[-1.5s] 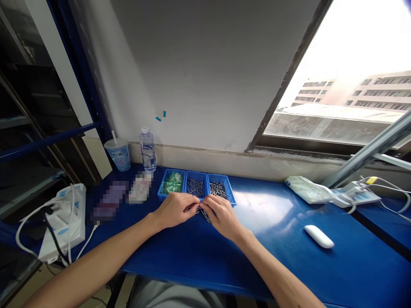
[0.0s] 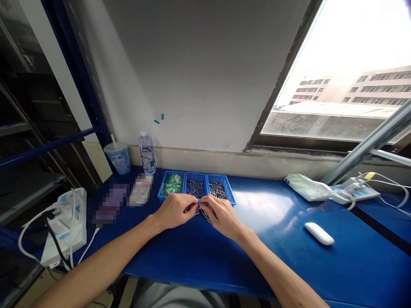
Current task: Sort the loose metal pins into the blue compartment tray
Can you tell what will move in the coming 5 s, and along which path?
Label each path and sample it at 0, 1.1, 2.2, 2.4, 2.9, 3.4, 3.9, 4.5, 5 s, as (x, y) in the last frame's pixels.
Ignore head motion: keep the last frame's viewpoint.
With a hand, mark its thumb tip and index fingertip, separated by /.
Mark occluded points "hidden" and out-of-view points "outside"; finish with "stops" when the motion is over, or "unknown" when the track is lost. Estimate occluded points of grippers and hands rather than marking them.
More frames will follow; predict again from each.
small metal pin: (199, 204) (201, 202) (202, 199) (216, 190) (220, 185) hidden hidden hidden hidden
left hand: (196, 205)/(196, 209) (196, 204)/(197, 207) (195, 202)/(195, 205) (196, 203)/(197, 207) (195, 215)/(195, 214) (194, 214)/(195, 216) (194, 215)/(196, 216) (196, 217)/(196, 218) (198, 213)/(197, 213)
right hand: (202, 204)/(200, 206) (206, 201)/(203, 206) (210, 196)/(206, 201) (219, 192)/(216, 193) (226, 187)/(222, 187) (207, 204)/(203, 208) (200, 215)/(199, 218) (204, 215)/(203, 217) (203, 211)/(200, 214)

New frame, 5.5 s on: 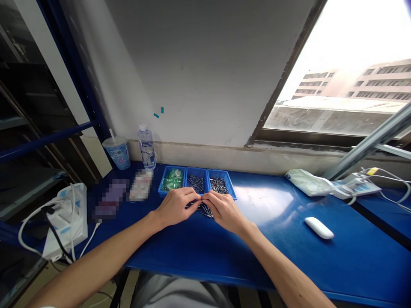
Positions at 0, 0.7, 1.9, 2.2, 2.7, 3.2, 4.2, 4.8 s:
right hand: (206, 199)/(202, 202) (205, 198)/(201, 200) (210, 192)/(206, 195) (211, 192)/(208, 196) (209, 195)/(206, 199) (205, 198)/(202, 202) (206, 196)/(202, 199) (210, 193)/(206, 199)

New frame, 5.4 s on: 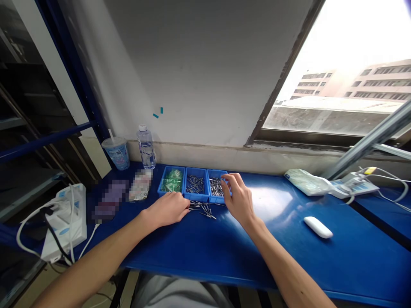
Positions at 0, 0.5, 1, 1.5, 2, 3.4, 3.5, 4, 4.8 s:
left hand: (187, 210)/(185, 211) (189, 213)/(189, 213) (197, 202)/(197, 200) (198, 200)/(200, 200) stops
right hand: (223, 181)/(221, 178) (204, 200)/(202, 202) stops

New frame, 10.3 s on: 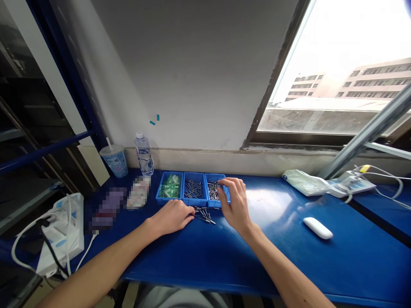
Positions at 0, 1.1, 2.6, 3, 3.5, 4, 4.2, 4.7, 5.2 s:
small metal pin: hidden (198, 207) (198, 203) (199, 203) (199, 203) (201, 201) (201, 201) (216, 189) (217, 186)
left hand: (193, 216)/(194, 217) (193, 209)/(194, 209) (195, 204)/(195, 206) (196, 203)/(197, 206) (197, 204)/(197, 207) (196, 202)/(195, 206) (196, 201)/(195, 205) (193, 199)/(193, 202) (203, 218)/(204, 217)
right hand: (221, 188)/(217, 184) (200, 205)/(200, 212) (201, 203)/(200, 207) (200, 203)/(199, 207) (203, 201)/(202, 207) (207, 198)/(206, 205) (208, 198)/(206, 205) (220, 189)/(218, 194) (218, 186)/(218, 191)

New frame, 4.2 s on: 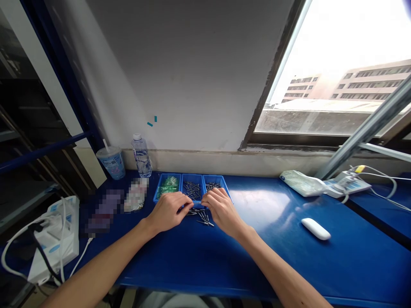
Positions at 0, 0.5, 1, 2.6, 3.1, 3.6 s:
small metal pin: (198, 204) (213, 191) (214, 188) hidden hidden hidden
small metal pin: hidden hidden hidden (197, 205) (192, 199) (193, 199)
left hand: (193, 203)/(192, 207) (190, 202)/(190, 205) (200, 220)/(202, 219) (193, 204)/(193, 207) (190, 203)/(191, 206) (188, 198)/(189, 201)
right hand: (205, 200)/(203, 207) (216, 191)/(215, 196) (215, 188)/(215, 193) unknown

